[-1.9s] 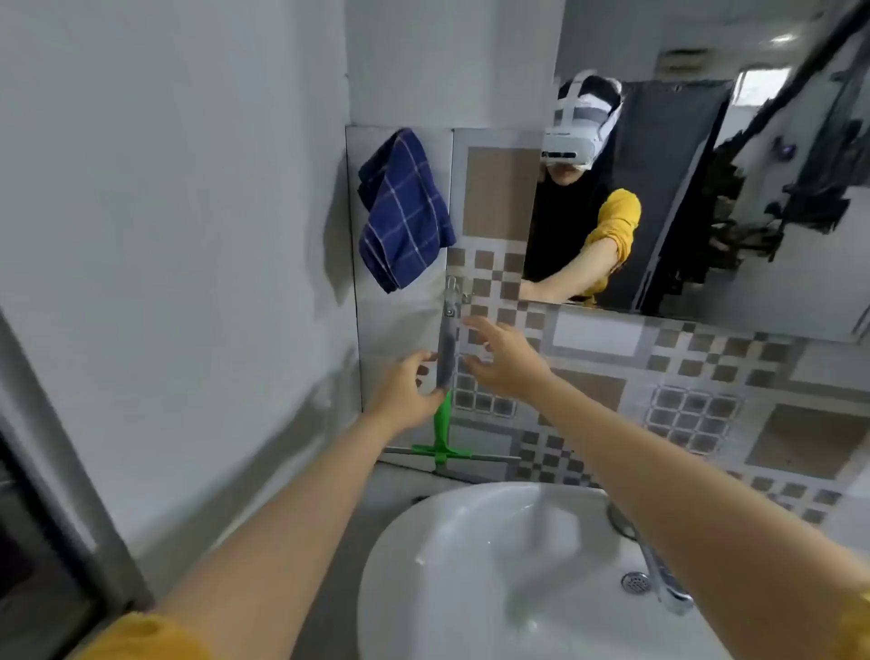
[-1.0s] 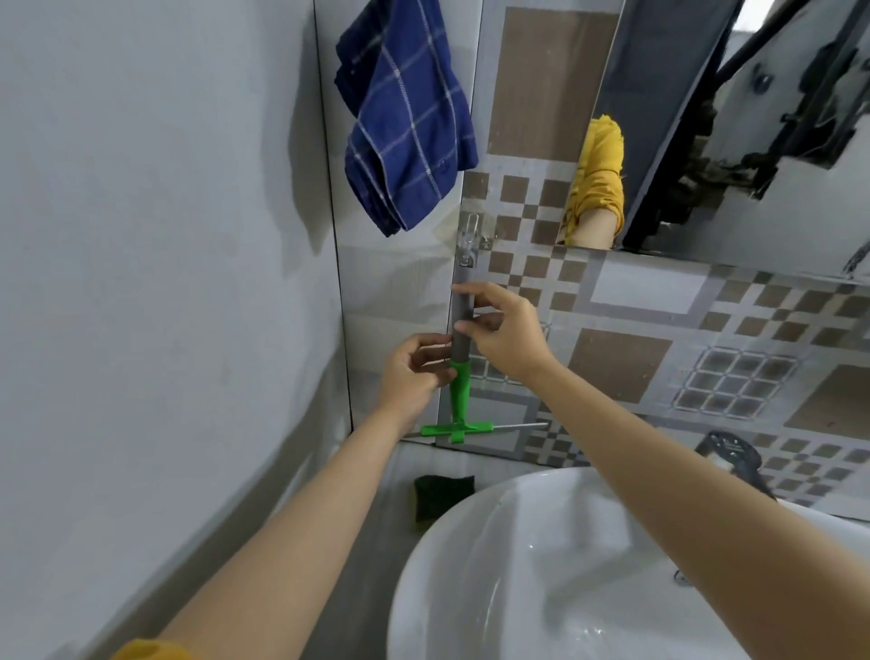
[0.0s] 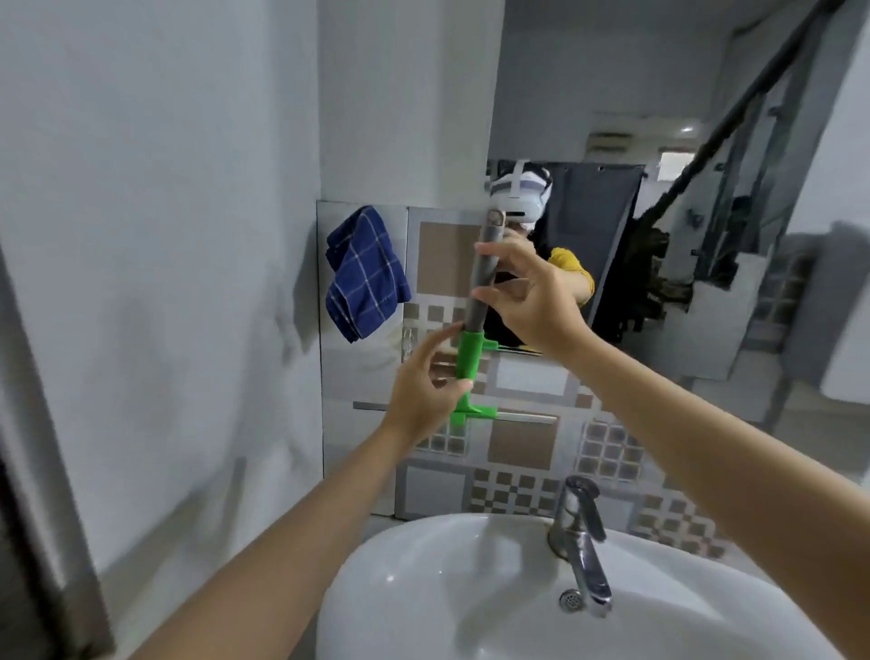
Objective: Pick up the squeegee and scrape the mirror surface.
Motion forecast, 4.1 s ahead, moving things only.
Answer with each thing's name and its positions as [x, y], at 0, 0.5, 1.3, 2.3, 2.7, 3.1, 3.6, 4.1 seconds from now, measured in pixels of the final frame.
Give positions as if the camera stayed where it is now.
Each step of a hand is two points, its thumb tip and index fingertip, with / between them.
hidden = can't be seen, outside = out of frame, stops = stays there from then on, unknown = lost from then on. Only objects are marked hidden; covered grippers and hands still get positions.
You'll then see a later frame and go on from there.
green and gray squeegee: [469, 354] [656, 294] [706, 111] outside outside outside outside outside
left hand: [469, 383]/[467, 330] [624, 327]/[651, 253] [603, 185]/[589, 108] [508, 187]/[497, 96] [507, 188]/[496, 115] [509, 190]/[500, 108] [494, 182]/[498, 111] [500, 183]/[494, 113]
right hand: [477, 294]/[477, 252] [713, 241]/[678, 207] [788, 130]/[763, 86] outside outside outside outside [817, 34]/outside

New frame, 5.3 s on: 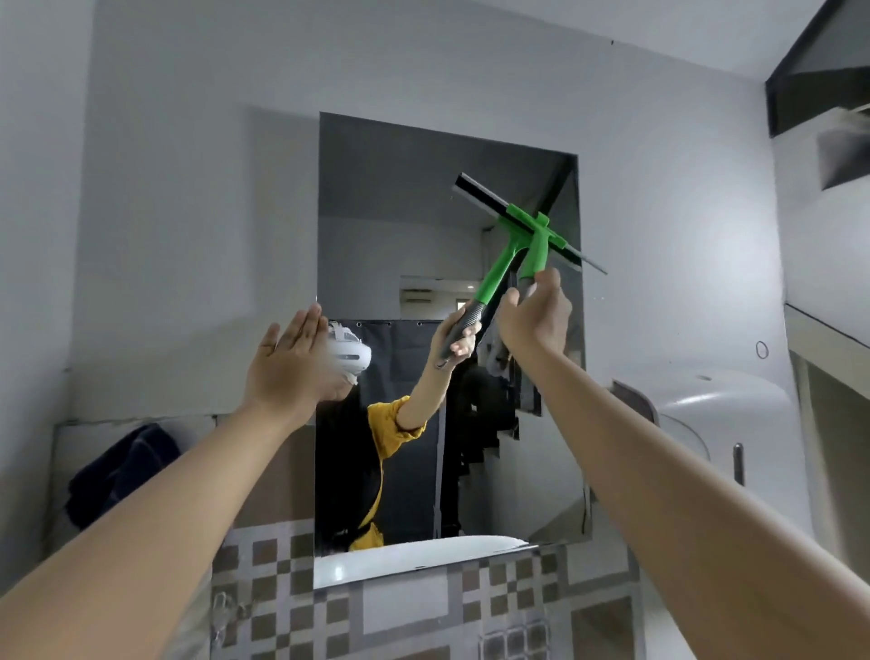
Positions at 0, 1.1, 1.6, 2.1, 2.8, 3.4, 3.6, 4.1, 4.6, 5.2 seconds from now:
green and gray squeegee: [536, 254] [397, 290] [409, 316] [446, 305] [527, 307] [604, 356] [587, 373] [565, 392] [551, 395] [531, 436]
left hand: [337, 380]/[322, 311] [317, 454]/[311, 373] [319, 453]/[308, 374] [326, 481]/[314, 405] [307, 477]/[311, 404] [318, 494]/[306, 415] [318, 490]/[308, 412] [315, 493]/[309, 415] [317, 489]/[311, 411] [323, 478]/[314, 405]
right hand: [523, 292]/[531, 283] [361, 335]/[385, 322] [412, 379]/[421, 355] [491, 354]/[483, 321] [598, 355]/[574, 321] [625, 411]/[624, 387] [591, 430]/[596, 403] [560, 449]/[572, 421] [542, 450]/[554, 424] [503, 474]/[517, 469]

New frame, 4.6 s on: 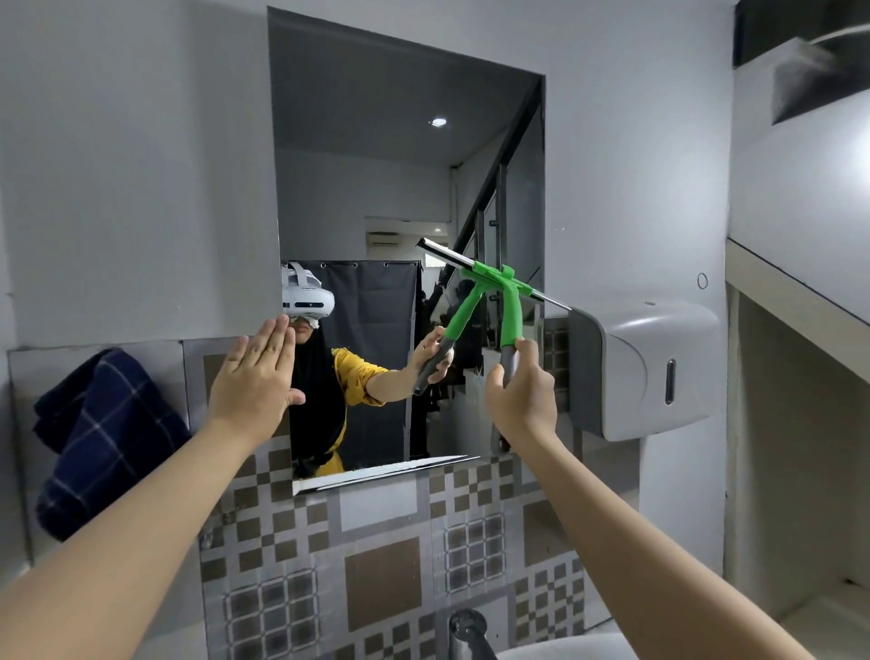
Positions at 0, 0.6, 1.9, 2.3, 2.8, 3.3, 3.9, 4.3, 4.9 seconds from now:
green and gray squeegee: [511, 316] [491, 351] [391, 360] [427, 355] [510, 366] [571, 377] [539, 378] [527, 398] [448, 443]
left hand: [291, 409]/[280, 337] [296, 399]/[282, 331] [292, 449]/[279, 404] [296, 467]/[279, 421] [304, 461]/[274, 425] [306, 462]/[274, 428] [308, 460]/[274, 428] [293, 478]/[280, 425] [286, 484]/[279, 426]
right hand: [501, 365]/[513, 343] [465, 386]/[478, 381] [404, 434]/[405, 398] [494, 410]/[471, 375] [576, 417]/[549, 378] [637, 430]/[612, 392] [573, 435]/[566, 406] [543, 463]/[546, 432] [409, 459]/[431, 461]

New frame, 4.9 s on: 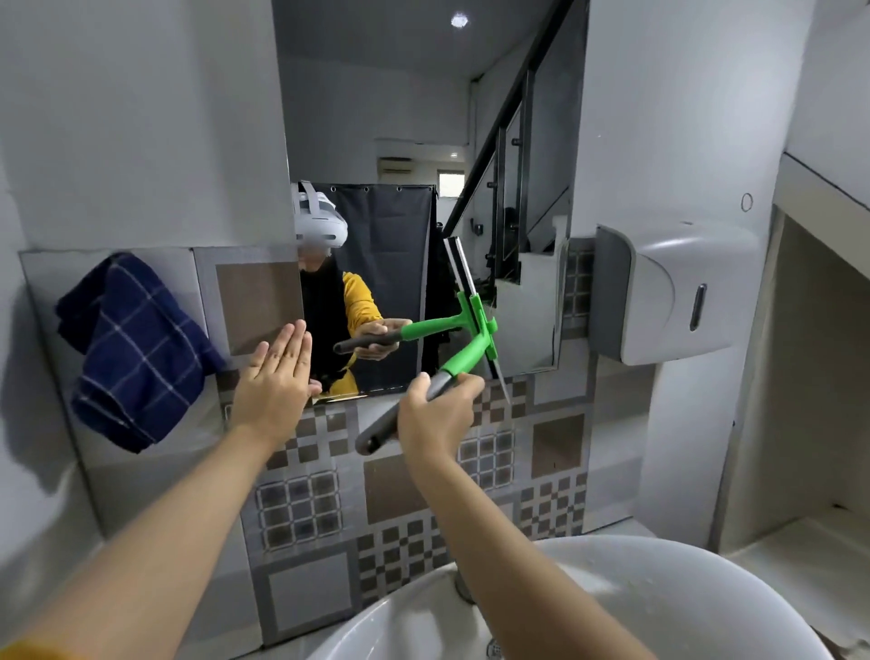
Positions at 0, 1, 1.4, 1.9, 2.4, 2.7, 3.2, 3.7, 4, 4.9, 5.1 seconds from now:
green and gray squeegee: [465, 358] [386, 393] [395, 397] [407, 417] [415, 435] [415, 443] [424, 418] [408, 383] [407, 357] [265, 511] [244, 548]
left hand: [306, 395]/[296, 340] [304, 391]/[299, 346] [322, 413]/[295, 356] [303, 431]/[276, 353] [293, 435]/[276, 356] [288, 435]/[276, 356] [284, 394]/[273, 336] [400, 401]/[404, 359] [404, 387]/[395, 350] [275, 521]/[255, 471] [253, 555]/[240, 512]
right hand: [426, 372]/[448, 374] [351, 448]/[368, 427] [376, 465]/[394, 434] [402, 492]/[415, 455] [415, 522]/[421, 480] [418, 525]/[422, 486] [478, 469]/[468, 434] [477, 363]/[453, 351] [455, 322]/[449, 291] [252, 428]/[262, 353] [240, 468]/[245, 398]

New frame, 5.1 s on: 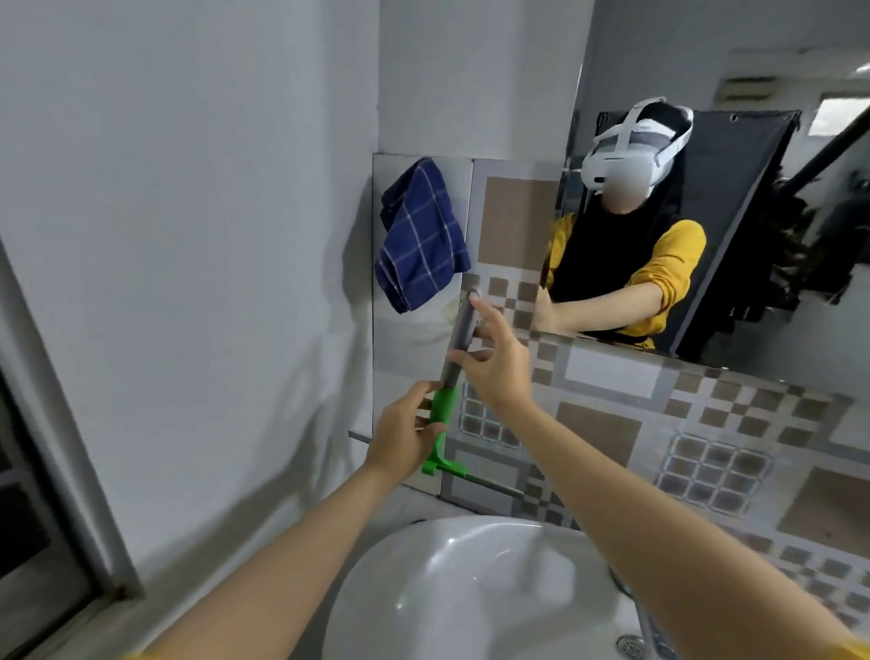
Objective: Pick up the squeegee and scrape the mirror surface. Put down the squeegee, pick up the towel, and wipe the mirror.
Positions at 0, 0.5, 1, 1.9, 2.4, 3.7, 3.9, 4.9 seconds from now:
green and gray squeegee: [440, 411] [435, 440] [447, 427] stops
blue checked towel: [420, 235] [420, 235] [420, 235] [427, 218] [478, 199] [845, 138] [821, 18] outside
left hand: [445, 420]/[446, 385] [443, 449]/[438, 426] [431, 406]/[434, 386] [385, 173]/[391, 161] [454, 29]/[473, 107] [808, 33]/outside outside [611, 34]/outside
right hand: [455, 352]/[475, 298] [447, 385]/[462, 339] [461, 349]/[474, 320] [446, 172]/[439, 155] [496, 113]/[489, 97] outside outside outside

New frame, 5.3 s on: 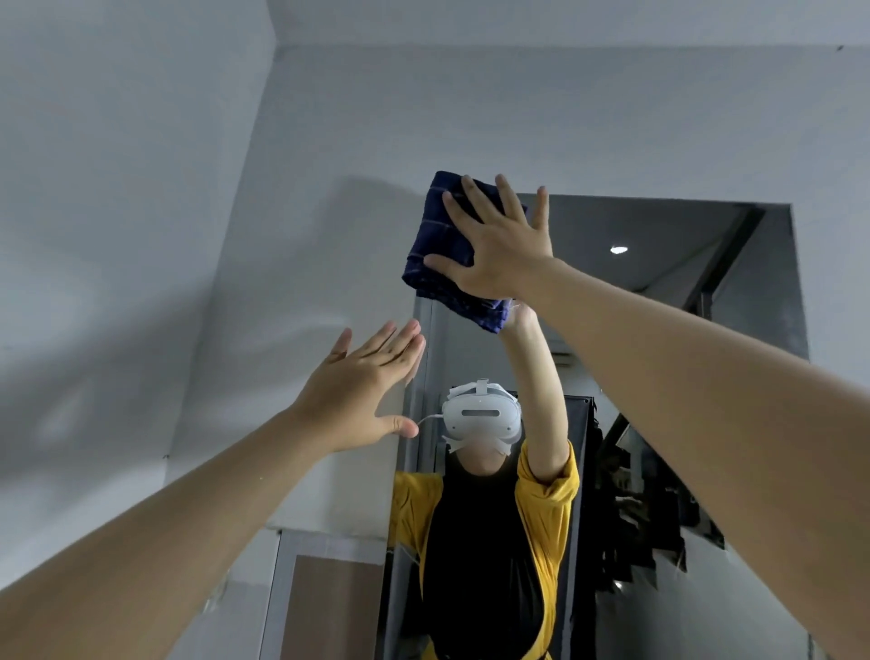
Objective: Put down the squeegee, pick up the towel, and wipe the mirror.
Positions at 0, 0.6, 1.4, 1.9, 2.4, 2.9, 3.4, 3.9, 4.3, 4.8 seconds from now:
blue checked towel: [465, 252] [692, 266] [591, 314] [453, 332] [687, 395] [683, 472] [468, 421] [478, 457] [688, 520] [714, 593]
left hand: [422, 424]/[423, 324] [421, 424]/[418, 324] [448, 501]/[422, 391] [426, 525]/[408, 420] [434, 537]/[406, 427] [432, 529]/[408, 424] [386, 634]/[380, 527] [390, 630]/[385, 549] [392, 624]/[386, 546] [394, 621]/[383, 545]
right hand: [427, 254]/[447, 189] [658, 260]/[693, 201] [550, 307]/[594, 247] [411, 342]/[432, 271] [650, 393]/[693, 327] [632, 441]/[709, 404] [409, 442]/[449, 366] [430, 505]/[440, 417] [627, 532]/[660, 448] [644, 546]/[732, 516]

